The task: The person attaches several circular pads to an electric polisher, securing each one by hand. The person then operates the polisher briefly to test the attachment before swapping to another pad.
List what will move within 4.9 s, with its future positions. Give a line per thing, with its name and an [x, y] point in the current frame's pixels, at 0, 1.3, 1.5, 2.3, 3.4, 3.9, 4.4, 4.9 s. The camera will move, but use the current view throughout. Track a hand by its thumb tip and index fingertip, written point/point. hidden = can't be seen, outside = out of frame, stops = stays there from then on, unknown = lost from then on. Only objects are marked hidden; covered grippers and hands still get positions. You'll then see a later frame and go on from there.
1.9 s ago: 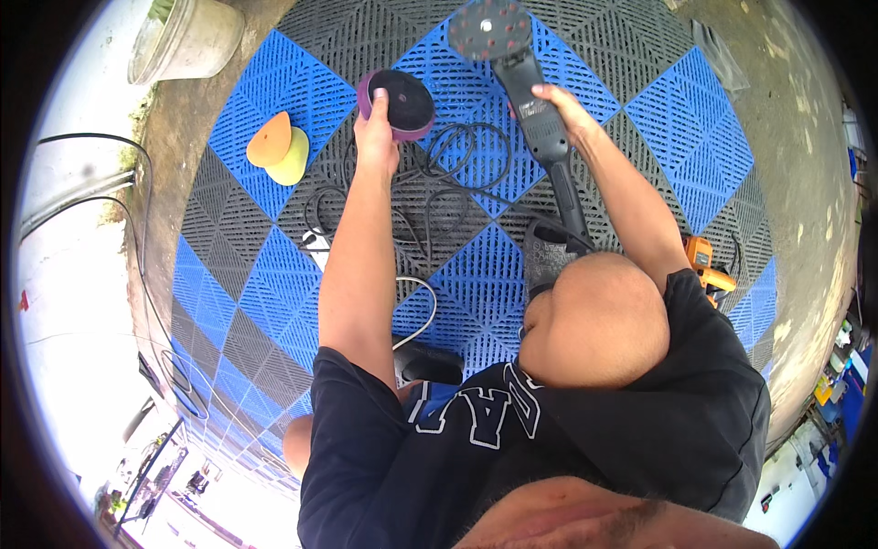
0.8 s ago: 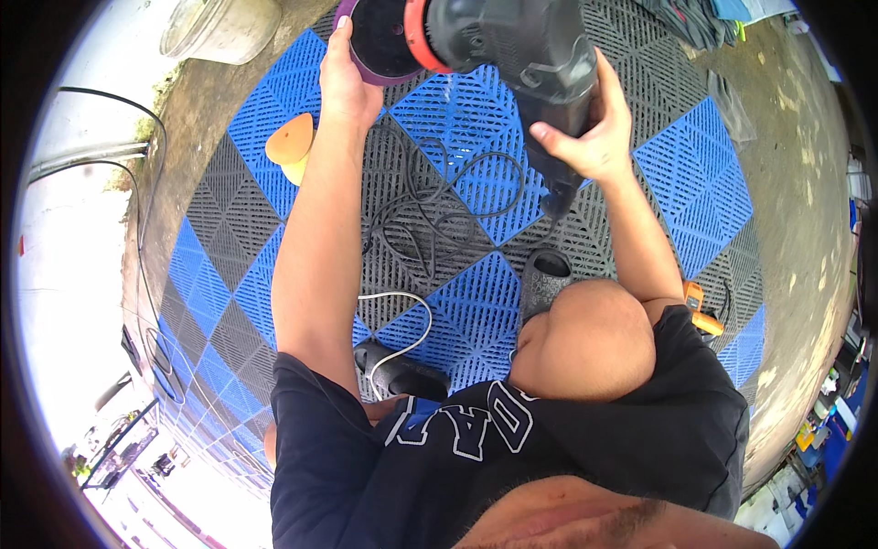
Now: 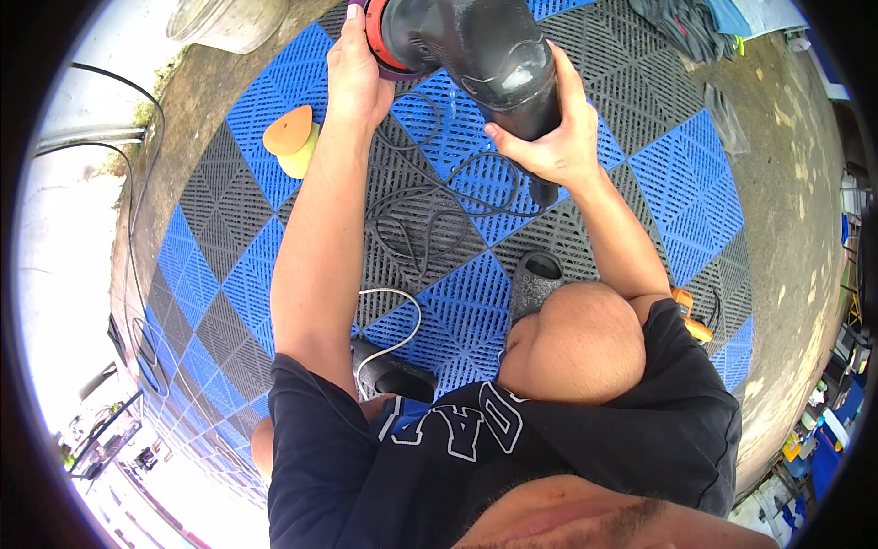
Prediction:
black electric polisher: [505, 71] [500, 80] [496, 81] [497, 92] [433, 137] [432, 129] [441, 126] [469, 112]
purple polishing pad: [376, 36] [376, 45] [381, 50] [398, 62] [407, 85] [412, 76] [431, 62] [456, 55]
left hand: [345, 8]/outside [328, 54]/[364, 40] [339, 22]/[392, 9] [375, 120]/[398, 123] [384, 92]/[401, 100] [386, 80]/[401, 92] [401, 86]/[420, 85] [464, 88]/[457, 89]
right hand: [496, 125]/[546, 40] [490, 134]/[539, 53] [486, 138]/[531, 56] [491, 146]/[529, 70] [524, 162]/[518, 172] [496, 186]/[511, 169] [506, 188]/[524, 176] [518, 182]/[533, 170]

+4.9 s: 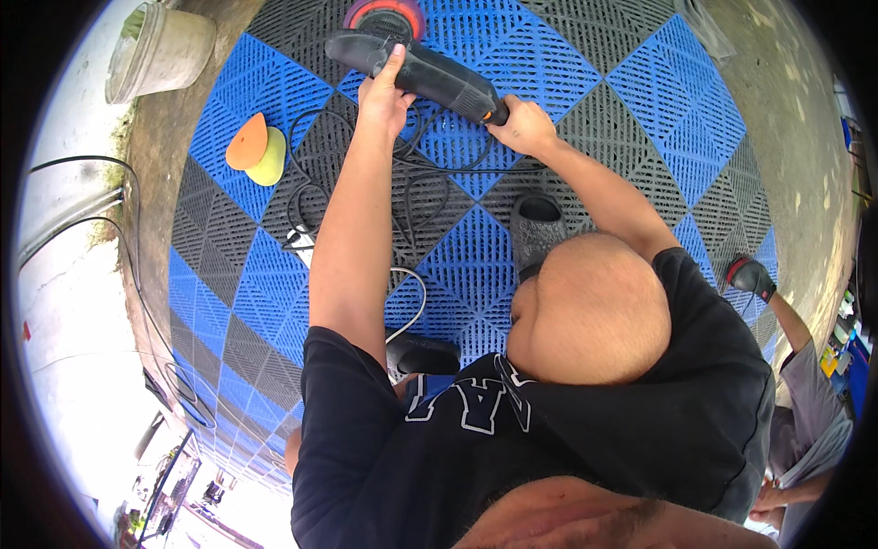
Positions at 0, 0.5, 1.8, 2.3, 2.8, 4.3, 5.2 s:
left hand: [400, 47]/[397, 50] [418, 47]/[407, 49] [373, 51]/[355, 53] [357, 57]/[347, 57] [361, 49]/[352, 48] [361, 56]/[351, 52] [358, 57]/[352, 53]

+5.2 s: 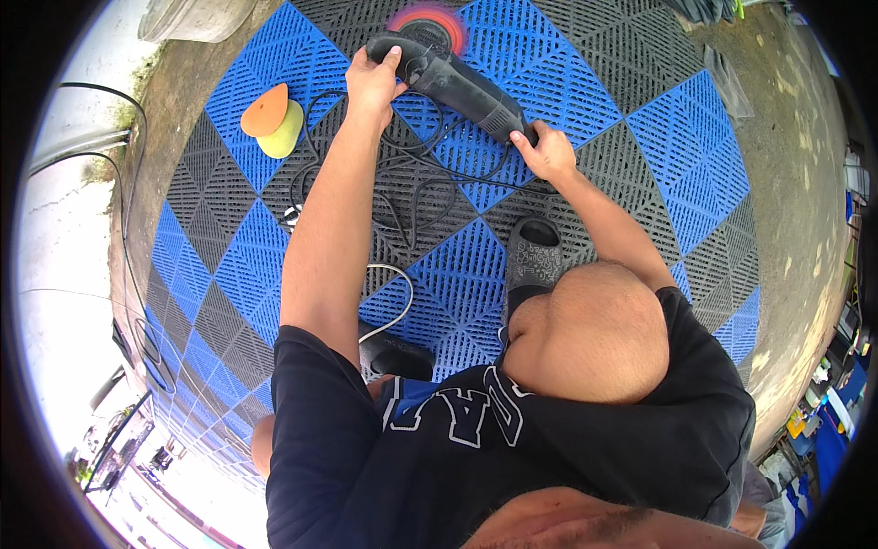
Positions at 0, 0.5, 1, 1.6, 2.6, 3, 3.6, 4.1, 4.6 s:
black electric polisher: [444, 80] [446, 79] [447, 79] [449, 79] [448, 87] [437, 103] [433, 124] [434, 127] [447, 124]
purple polishing pad: [427, 27] [427, 30] [428, 29] [428, 29] [430, 26] [418, 36] [413, 45] [410, 51] [424, 47]
left hand: [398, 49]/[392, 44] [398, 49]/[391, 47] [399, 48]/[393, 45] [396, 44]/[392, 44] [383, 38]/[401, 35] [386, 52]/[413, 44] [383, 58]/[414, 48] [376, 63]/[409, 53] [369, 61]/[404, 49]
right hand: [507, 135]/[530, 132] [502, 143]/[531, 135] [502, 147]/[531, 135] [503, 143]/[530, 135] [519, 170]/[530, 154] [527, 190]/[538, 168] [518, 205]/[530, 175] [513, 212]/[524, 185] [522, 218]/[532, 188]

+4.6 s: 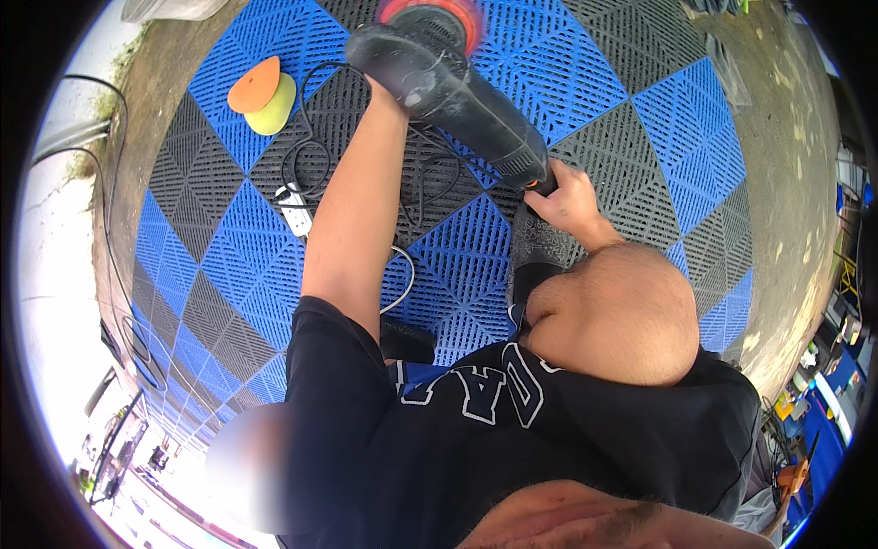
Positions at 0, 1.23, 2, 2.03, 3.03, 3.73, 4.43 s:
black electric polisher: [453, 96] [460, 102] [462, 105] [461, 107] [460, 122] [466, 120] [468, 120]
purple polishing pad: [431, 16] [433, 29] [439, 27] [438, 28] [434, 44] [439, 34] [434, 33]
left hand: [372, 30]/[409, 19] [364, 33]/[408, 19] [371, 19]/[397, 26] [373, 20]/[395, 29] [375, 23]/[398, 48] [375, 16]/[393, 30] [372, 19]/[391, 36]
right hand: [531, 194]/[540, 164] [541, 193]/[548, 169] [541, 200]/[549, 169] [538, 203]/[548, 170] [540, 202]/[553, 170] [546, 196]/[559, 161] [552, 190]/[565, 155]

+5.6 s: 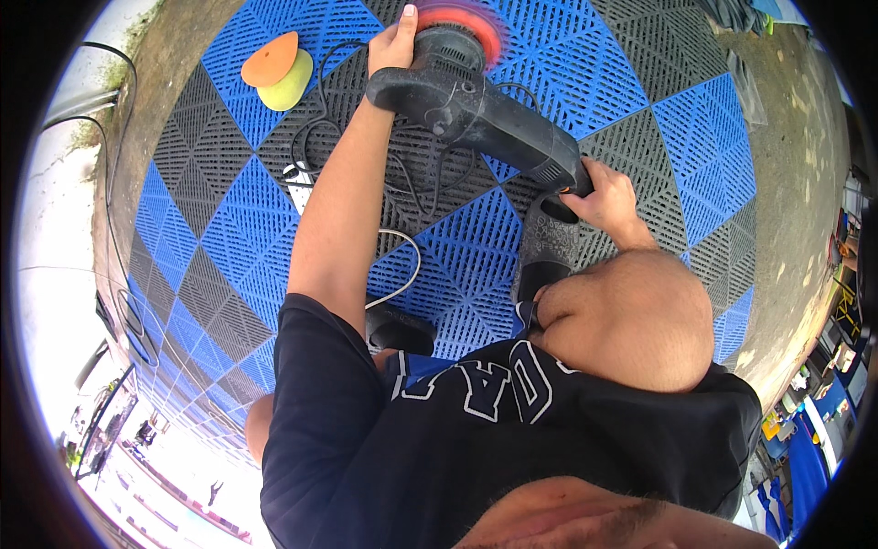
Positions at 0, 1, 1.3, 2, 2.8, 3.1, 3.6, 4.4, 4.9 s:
black electric polisher: [483, 117] [474, 118] [474, 112] [513, 76] [491, 92] [475, 100] [467, 109] [488, 93] [503, 89]
purple polishing pad: [458, 29] [452, 34] [451, 47] [412, 56] [372, 72] [368, 85] [365, 99] [441, 47] [442, 45]
left hand: [401, 9]/[419, 30] [400, 12]/[417, 29] [404, 11]/[406, 22] [392, 35]/[422, 10] [386, 41]/[418, 14] [370, 41]/[414, 15] [351, 53]/[415, 32] [353, 79]/[387, 65] [323, 105]/[384, 65]
right hand: [565, 194]/[582, 158] [547, 207]/[576, 168] [547, 207]/[563, 188] [557, 220]/[563, 212] [553, 231]/[551, 214] [552, 234]/[557, 223] [550, 237]/[552, 223] [556, 217]/[564, 201] [558, 215]/[565, 199]

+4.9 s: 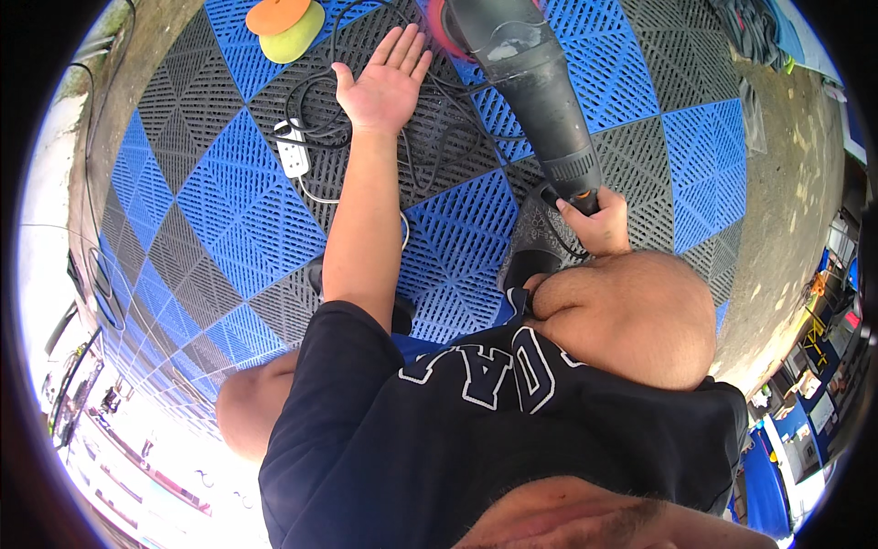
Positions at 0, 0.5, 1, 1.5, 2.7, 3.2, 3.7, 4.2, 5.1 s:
black electric polisher: [524, 71] [527, 70] [504, 74] [522, 70] [488, 117] [484, 143] [502, 171] [476, 198] [474, 236]
purple polishing pad: [469, 16] [474, 23] [451, 25] [492, 12] [482, 30] [484, 50] [499, 70] [489, 118] [398, 75]
left hand: [331, 59]/[403, 27] [377, 31]/[424, 32] [391, 4]/[437, 2] [422, 7]/[433, 26] [394, 44]/[471, 24] [415, 51]/[487, 57] [473, 52]/[477, 64] [518, 119]/[492, 109] [363, 36]/[368, 48]
right hand: [561, 206]/[569, 191] [560, 206]/[571, 196] [554, 203]/[564, 190] [578, 182]/[577, 179] [527, 207]/[552, 133] [498, 216]/[490, 156] [521, 235]/[500, 191] [509, 251]/[488, 211] [516, 284]/[500, 238]

